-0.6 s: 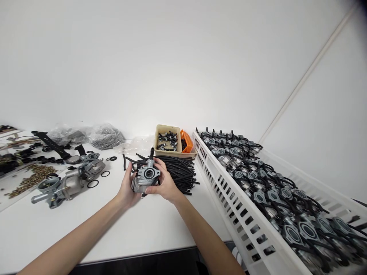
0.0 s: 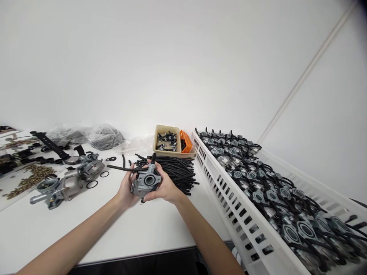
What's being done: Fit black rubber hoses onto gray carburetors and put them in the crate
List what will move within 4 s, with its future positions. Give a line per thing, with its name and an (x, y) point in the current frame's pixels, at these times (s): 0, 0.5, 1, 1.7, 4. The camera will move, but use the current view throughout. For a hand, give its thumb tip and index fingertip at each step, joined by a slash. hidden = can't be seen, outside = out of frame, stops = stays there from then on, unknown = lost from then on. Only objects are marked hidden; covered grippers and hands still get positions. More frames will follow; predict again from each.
gray metal carburetor: (147, 181) (148, 177) (134, 164) (135, 164) (150, 190)
black rubber hose: (123, 169) (127, 190) (145, 177) (148, 176) (151, 203)
left hand: (138, 164)/(150, 166) (143, 167)/(147, 167) (139, 162)/(129, 153) (141, 163)/(130, 153) (144, 168)/(156, 178)
right hand: (141, 203)/(145, 165) (147, 196)/(148, 162) (154, 168)/(153, 167) (154, 174)/(149, 175) (160, 166)/(157, 164)

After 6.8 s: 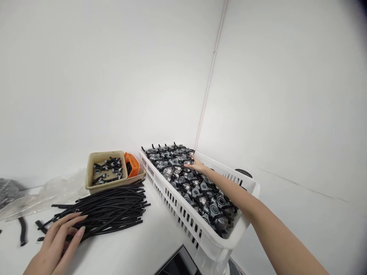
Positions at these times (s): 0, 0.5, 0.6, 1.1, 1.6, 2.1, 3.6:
right hand: (196, 171)/(197, 162) (202, 196)/(196, 180) (210, 250)/(201, 231) outside (125, 258)/(121, 254) (126, 258)/(122, 258) outside

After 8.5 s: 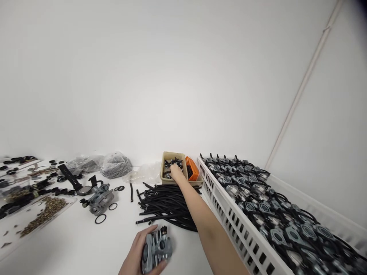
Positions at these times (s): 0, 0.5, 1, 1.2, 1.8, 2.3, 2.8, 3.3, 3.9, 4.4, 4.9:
gray metal carburetor: (146, 247) (146, 248) (139, 253) (140, 254) (139, 255) (140, 255) (139, 255) (138, 254) (140, 255) (137, 253) (136, 253)
curved black cap fitting: hidden (165, 178) (145, 207) (145, 209) (144, 213) (143, 214) (140, 213) (141, 213) (144, 213) (143, 212) (140, 212)
right hand: (167, 169)/(169, 166) (164, 178)/(162, 175) (145, 213)/(137, 213) (144, 217)/(137, 217) (143, 221)/(137, 220) (141, 223)/(137, 222) (139, 228)/(135, 221) (138, 227)/(133, 228) (146, 216)/(138, 227) (144, 221)/(144, 220) (141, 227)/(128, 223)

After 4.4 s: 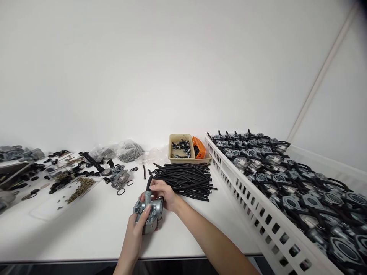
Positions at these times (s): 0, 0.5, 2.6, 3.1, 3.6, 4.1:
right hand: (150, 188)/(152, 189) (148, 193)/(139, 191) (149, 192)/(145, 194) (151, 194)/(143, 195) (147, 195)/(142, 195) (144, 197)/(137, 195)

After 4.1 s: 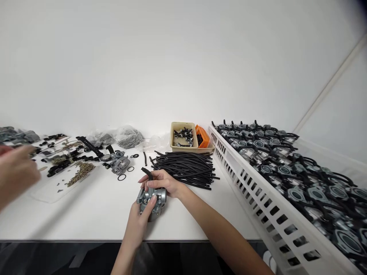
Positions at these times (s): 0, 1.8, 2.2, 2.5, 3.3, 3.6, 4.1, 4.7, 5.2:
curved black cap fitting: (148, 173) hidden (152, 175) (149, 174) (154, 175) (155, 173) (156, 175) (153, 175) (151, 174)
left hand: (155, 195)/(157, 202) (154, 195)/(158, 196) (155, 196)/(159, 192) (156, 195)/(157, 199) (156, 196)/(159, 193) (156, 196)/(158, 200) (156, 196)/(158, 195) (157, 196)/(158, 201) (156, 196)/(158, 199)

